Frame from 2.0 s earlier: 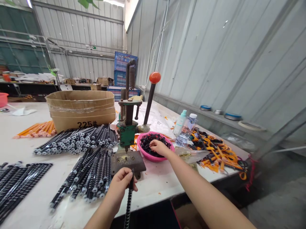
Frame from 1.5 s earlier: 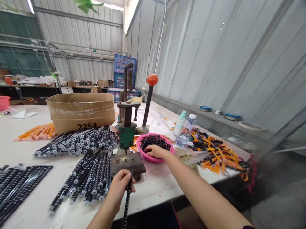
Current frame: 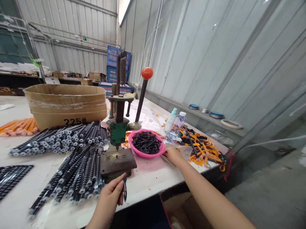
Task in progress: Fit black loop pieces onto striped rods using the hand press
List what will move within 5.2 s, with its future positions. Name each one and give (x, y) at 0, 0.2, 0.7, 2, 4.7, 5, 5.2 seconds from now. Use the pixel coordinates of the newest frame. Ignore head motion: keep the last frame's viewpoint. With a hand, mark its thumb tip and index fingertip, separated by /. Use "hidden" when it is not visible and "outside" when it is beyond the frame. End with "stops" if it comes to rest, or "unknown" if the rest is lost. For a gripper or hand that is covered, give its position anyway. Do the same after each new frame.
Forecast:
black striped rod: (116, 207) (115, 209) (119, 205) (111, 176) hidden hidden hidden
black loop piece: (125, 191) (124, 191) (128, 190) (125, 169) hidden hidden hidden
left hand: (126, 181)/(127, 175) (126, 181)/(127, 174) (127, 181)/(129, 173) (118, 171)/(121, 173) (78, 158)/(77, 161) (87, 150)/(85, 155) (76, 142)/(79, 145)

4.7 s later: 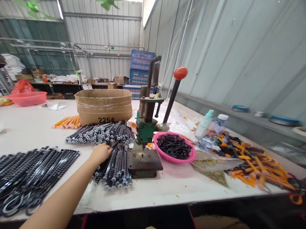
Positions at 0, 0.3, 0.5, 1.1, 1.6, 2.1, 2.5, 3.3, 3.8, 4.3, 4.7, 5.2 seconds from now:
black striped rod: hidden hidden (104, 156) (143, 195) (147, 196) (145, 199) (144, 200) (154, 195) (137, 157) stops
black loop piece: hidden hidden hidden hidden (160, 182) (153, 190) (152, 192) (157, 194) (150, 155) (145, 152) stops
left hand: (110, 149)/(110, 152) (117, 143)/(115, 147) (110, 136)/(112, 138) (147, 173)/(146, 179) (155, 174)/(151, 168) (151, 181)/(147, 173) (151, 181)/(149, 174) (154, 193)/(157, 181) (141, 156)/(144, 159) (138, 153)/(142, 154) (138, 153)/(141, 155) (135, 157)/(141, 153)

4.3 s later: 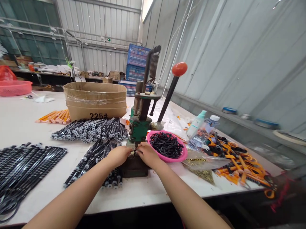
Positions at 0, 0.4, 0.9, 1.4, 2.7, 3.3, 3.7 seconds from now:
press lever with orange knob: (171, 90) (171, 90) (171, 90) (179, 139) (171, 91) stops
black striped rod: (129, 153) (130, 153) (129, 154) (128, 155) (31, 180) hidden hidden
black striped rod: hidden hidden hidden hidden hidden (100, 156) (120, 197)
left hand: (130, 152)/(134, 152) (130, 152)/(133, 154) (127, 156)/(133, 152) (127, 154)/(134, 152) (67, 166)/(74, 166) (111, 138)/(112, 143) (134, 161)/(132, 168)
right hand: (137, 152)/(135, 151) (137, 151)/(136, 151) (145, 144)/(140, 142) (187, 159)/(178, 159) unknown

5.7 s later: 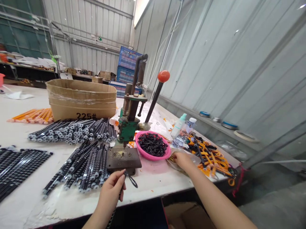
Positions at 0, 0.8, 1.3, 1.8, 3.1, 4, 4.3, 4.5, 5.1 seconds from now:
black striped rod: (115, 204) (122, 186) (119, 169) (118, 153) (116, 154) hidden hidden hidden hidden
black striped rod: hidden hidden hidden hidden hidden hidden hidden (84, 162) (101, 190)
black loop piece: (132, 181) (131, 177) (131, 166) (127, 151) (128, 153) hidden hidden hidden hidden
left hand: (126, 175)/(127, 172) (127, 179)/(130, 175) (123, 168)/(125, 169) (117, 155)/(122, 153) (116, 155)/(122, 153) (82, 154)/(83, 155) (94, 149)/(94, 150) (96, 144)/(97, 145) (101, 175)/(98, 173)
right hand: (173, 156)/(174, 157) (130, 179)/(130, 181) (128, 167)/(126, 166) (127, 154)/(122, 154) unknown

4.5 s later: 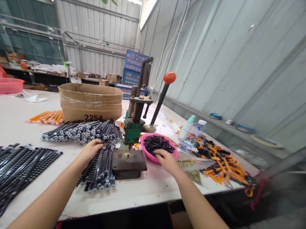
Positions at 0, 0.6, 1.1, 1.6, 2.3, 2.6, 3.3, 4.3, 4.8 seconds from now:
black striped rod: (91, 162) (106, 190) (121, 210) (114, 209) (120, 194) (130, 188) (131, 193) (124, 154) (122, 157)
black loop piece: hidden (156, 149) (132, 194) (130, 193) (134, 197) (140, 193) (140, 192) (132, 152) (134, 156)
left hand: (102, 144)/(103, 146) (107, 176)/(104, 173) (130, 185)/(126, 180) (123, 184)/(124, 181) (129, 185)/(131, 181) (134, 184)/(138, 179) (133, 189)/(137, 179) (123, 154)/(128, 153) (119, 158)/(128, 153)
right hand: (157, 157)/(153, 156) (158, 150)/(153, 148) (136, 204)/(127, 203) (186, 165)/(182, 168) (176, 166)/(176, 166) (142, 183)/(140, 182) (138, 190)/(144, 192) (130, 153)/(128, 152) (158, 111)/(165, 100)

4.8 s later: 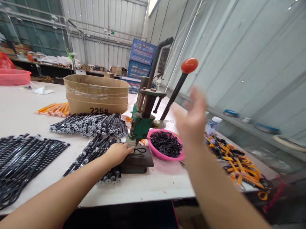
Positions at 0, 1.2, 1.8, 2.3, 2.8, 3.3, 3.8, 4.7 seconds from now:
black striped rod: (128, 151) (127, 150) (30, 169) hidden hidden hidden hidden hidden
black striped rod: hidden hidden hidden (99, 154) (121, 172) (136, 195) (136, 188) (134, 195)
black loop piece: hidden hidden hidden hidden hidden (169, 139) (145, 176) (142, 191)
left hand: (125, 151)/(134, 148) (127, 149)/(133, 147) (52, 157)/(64, 155) (111, 138)/(111, 141) (115, 149)/(112, 148) (139, 168)/(136, 169) (145, 178)/(141, 170) (140, 181)/(140, 173)

